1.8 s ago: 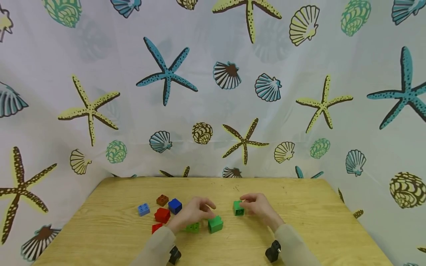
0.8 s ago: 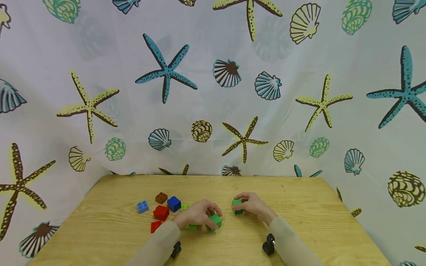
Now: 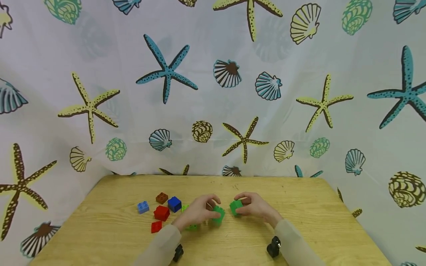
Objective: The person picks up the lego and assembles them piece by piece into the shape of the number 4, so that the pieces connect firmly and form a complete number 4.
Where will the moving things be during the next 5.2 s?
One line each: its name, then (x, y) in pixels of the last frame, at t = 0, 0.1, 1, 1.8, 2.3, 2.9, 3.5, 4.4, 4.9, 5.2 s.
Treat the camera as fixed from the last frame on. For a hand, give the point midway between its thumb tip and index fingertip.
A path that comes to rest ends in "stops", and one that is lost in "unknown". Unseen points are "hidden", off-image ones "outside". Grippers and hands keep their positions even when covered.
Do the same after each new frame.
green square lego brick: (218, 214) (218, 213) (222, 204) (228, 205) stops
green square lego brick: (236, 208) (236, 207) (229, 214) (228, 219) stops
right hand: (222, 197) (222, 197) (216, 204) (216, 206) (216, 207) (216, 206) (215, 206) (216, 200) (217, 197) (217, 196)

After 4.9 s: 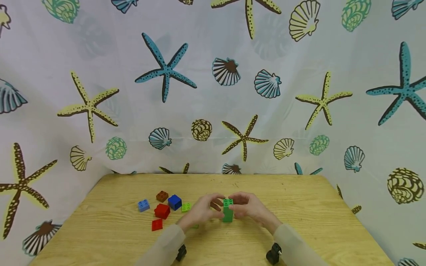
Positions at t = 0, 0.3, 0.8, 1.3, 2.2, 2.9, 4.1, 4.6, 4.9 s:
long lime green lego plate: (196, 226) (196, 226) (196, 226) (196, 226) (191, 222) (195, 210) (203, 194) (209, 195) (213, 196)
left hand: (214, 198) (206, 201) (195, 203) (189, 209) (186, 213) (190, 201) (200, 188) (207, 189) (211, 189)

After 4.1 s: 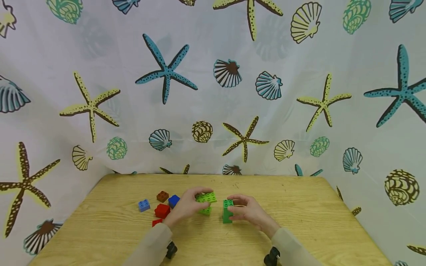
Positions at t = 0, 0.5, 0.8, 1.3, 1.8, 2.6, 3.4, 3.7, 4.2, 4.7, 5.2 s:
long lime green lego plate: (207, 198) (213, 199) (218, 200) (222, 201) stops
left hand: (202, 190) (208, 191) (212, 191) (215, 194) (216, 196) (217, 195) (217, 195) (217, 195) (211, 194) (201, 198) (196, 200)

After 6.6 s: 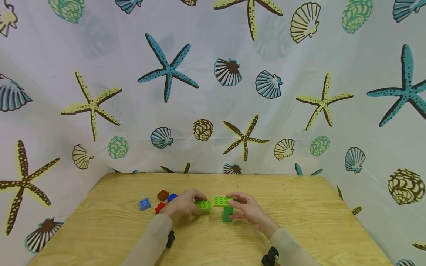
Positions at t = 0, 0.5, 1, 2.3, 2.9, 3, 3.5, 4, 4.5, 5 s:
long lime green lego plate: (204, 205) (204, 197) (203, 194) (212, 198) stops
left hand: (195, 199) (197, 191) (197, 188) (207, 191) (210, 191) (210, 191) (210, 191) (210, 190) (209, 190) (203, 182)

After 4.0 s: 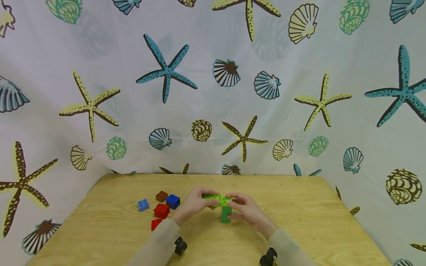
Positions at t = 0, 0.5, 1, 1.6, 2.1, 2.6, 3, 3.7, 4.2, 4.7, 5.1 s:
small flat red lego piece: (156, 224) (156, 224) (156, 224) (156, 224) (156, 224) (156, 224) (156, 224) (157, 224) (157, 226) (162, 218) (168, 212)
left hand: (209, 191) (208, 191) (202, 183) (189, 183) (183, 191) (172, 199) (160, 208) (157, 215) (155, 216) (160, 210) (166, 204)

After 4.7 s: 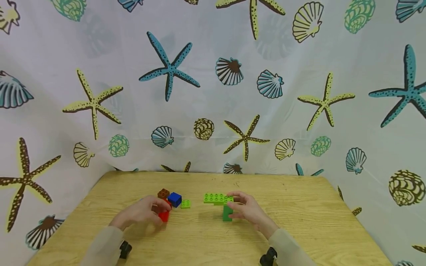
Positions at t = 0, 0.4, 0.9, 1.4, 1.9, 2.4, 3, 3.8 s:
small flat red lego piece: (164, 216) (170, 210) (176, 207) (185, 204) (194, 203) (199, 201) (206, 203) (208, 205)
left hand: (162, 207) (168, 202) (175, 198) (182, 195) (190, 194) (195, 192) (201, 192) (202, 188)

